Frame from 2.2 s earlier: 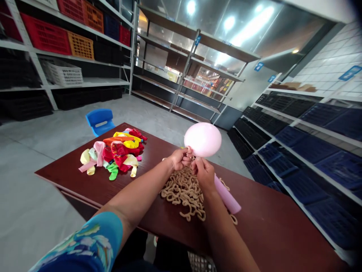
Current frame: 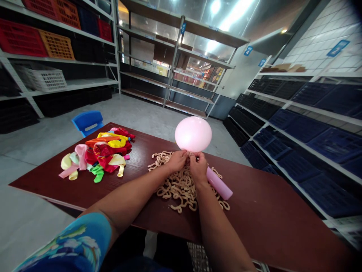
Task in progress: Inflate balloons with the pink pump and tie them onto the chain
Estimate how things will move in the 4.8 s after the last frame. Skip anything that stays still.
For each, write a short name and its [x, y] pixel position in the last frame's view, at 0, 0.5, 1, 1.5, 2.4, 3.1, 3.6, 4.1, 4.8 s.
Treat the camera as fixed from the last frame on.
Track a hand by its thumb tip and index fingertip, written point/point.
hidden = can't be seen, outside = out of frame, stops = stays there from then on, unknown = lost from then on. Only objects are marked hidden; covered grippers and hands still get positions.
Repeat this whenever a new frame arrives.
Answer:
pink balloon: [193, 134] [195, 133] [190, 134] [192, 133] [189, 137] [172, 128] stops
beige rope chain: [180, 184] [180, 183] [180, 183] [180, 183] [181, 184] [177, 181] [173, 179] [174, 177] [177, 183]
left hand: [190, 152]/[191, 159] [187, 151]/[188, 156] [188, 151]/[188, 159] [189, 152]/[187, 161] [192, 153]/[191, 162] [181, 145]/[177, 148] [140, 133]/[140, 134] [126, 132]/[125, 129] [164, 139]/[163, 140]

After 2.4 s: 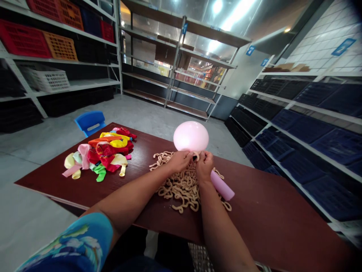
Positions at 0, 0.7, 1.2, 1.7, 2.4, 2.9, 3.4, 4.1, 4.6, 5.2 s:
pink balloon: [191, 138] [173, 128] [171, 128] [171, 128] [171, 128] hidden hidden hidden hidden hidden
red Hello Kitty balloon: hidden hidden hidden hidden [169, 141] [178, 149] [184, 150] [155, 146] [150, 143] [146, 142]
pink hand pump: [219, 183] [219, 183] [219, 183] [219, 183] [219, 183] [219, 183] [219, 183] [206, 171] [197, 163] [185, 159]
beige rope chain: [182, 184] [178, 180] [175, 178] [175, 177] [179, 182] stops
left hand: [194, 154]/[192, 162] [182, 145]/[179, 148] [142, 133]/[141, 134] [128, 132]/[126, 129] [166, 139]/[164, 140] [169, 147]/[172, 149] [177, 148]/[185, 161] [160, 140]/[162, 139] [157, 141]/[157, 138] [152, 138]/[153, 136]
right hand: [203, 153]/[201, 153] [191, 156]/[190, 153] [190, 157]/[187, 155] [188, 158]/[186, 155] [188, 157]/[187, 148] [185, 156]/[183, 154] [184, 157]/[185, 148] [202, 164]/[206, 163] [198, 169]/[199, 158] [188, 166]/[188, 155]

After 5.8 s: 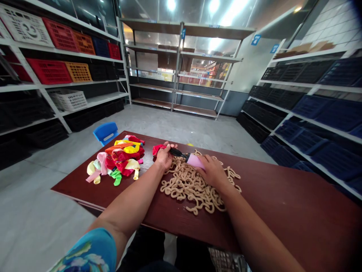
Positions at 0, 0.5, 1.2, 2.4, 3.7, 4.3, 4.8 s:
red Hello Kitty balloon: [158, 150] [157, 152] [151, 143] [135, 140] [150, 138] [136, 132] [135, 129]
pink hand pump: [195, 161] [191, 161] [199, 155] [207, 155] [200, 156] [204, 156] [204, 154]
left hand: [170, 144]/[168, 143] [162, 139]/[164, 150] [161, 128]/[163, 138] [151, 130]/[151, 138] [170, 132]/[170, 145] [159, 129]/[161, 141] [157, 127]/[162, 140]
right hand: [198, 167]/[198, 156] [193, 169]/[194, 157] [203, 164]/[208, 158] [218, 161]/[219, 156] [207, 164]/[208, 160] [214, 163]/[216, 159] [213, 161]/[215, 157]

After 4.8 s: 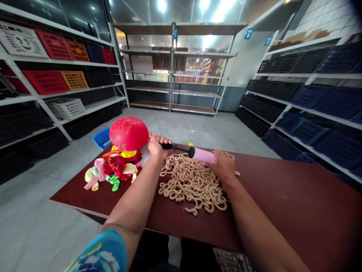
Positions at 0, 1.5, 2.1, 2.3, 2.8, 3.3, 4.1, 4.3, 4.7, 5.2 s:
red Hello Kitty balloon: [129, 134] [141, 141] [126, 140] [139, 137] [126, 140] [139, 141] [140, 141] [125, 134] [127, 137] [123, 136]
pink hand pump: [199, 154] [194, 155] [200, 155] [194, 155] [203, 155] [192, 156] [193, 156] [198, 155] stops
left hand: [151, 131]/[157, 143] [161, 133]/[166, 146] [153, 132]/[157, 143] [163, 134]/[166, 145] [150, 132]/[154, 141] [162, 134]/[166, 145] [165, 135]/[168, 146] [154, 131]/[159, 142] [156, 132]/[161, 143] [152, 132]/[157, 141]
right hand: [211, 160]/[213, 155] [202, 161]/[206, 157] [211, 160]/[212, 156] [204, 162]/[207, 158] [217, 160]/[217, 156] [205, 163]/[207, 158] [205, 163]/[208, 159] [212, 161]/[213, 156] [210, 162]/[212, 157] [214, 161]/[214, 156]

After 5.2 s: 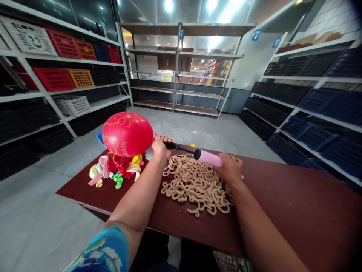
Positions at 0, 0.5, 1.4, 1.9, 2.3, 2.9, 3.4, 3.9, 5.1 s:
red Hello Kitty balloon: [128, 134] [138, 137] [142, 140] [208, 128] [259, 154] [249, 146] [179, 120] [204, 125] [221, 140]
pink hand pump: [205, 156] [200, 158] [228, 173] [236, 186] stops
beige rope chain: [194, 183] [194, 183] [194, 183] [194, 183] [194, 183] [194, 183] [195, 185] [198, 187] [197, 189]
left hand: [157, 131]/[161, 141] [166, 134]/[170, 144] [167, 136]/[170, 145] [200, 157]/[195, 160] [210, 169]/[210, 172] [202, 153]/[200, 159] [182, 140]/[183, 143] [196, 149]/[197, 154] [205, 157]/[204, 163]
right hand: [217, 163]/[217, 158] [210, 165]/[212, 159] [207, 165]/[206, 155] [200, 165]/[199, 157] unknown

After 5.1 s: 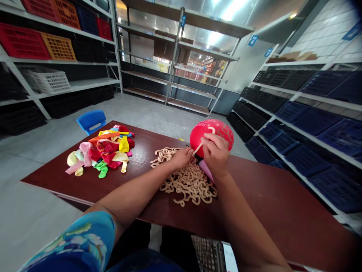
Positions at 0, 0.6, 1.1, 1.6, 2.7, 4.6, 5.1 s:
red Hello Kitty balloon: [212, 136] [195, 132] [200, 117] [222, 134] [193, 132] [192, 131] [186, 134]
left hand: [195, 151]/[193, 157] [188, 146]/[185, 146] [194, 149]/[191, 151] [192, 147]/[189, 148] [188, 147]/[188, 154] [191, 149]/[190, 156] [197, 156]/[193, 162]
right hand: [204, 143]/[198, 139] [194, 154]/[191, 153] [190, 151]/[187, 149] unknown

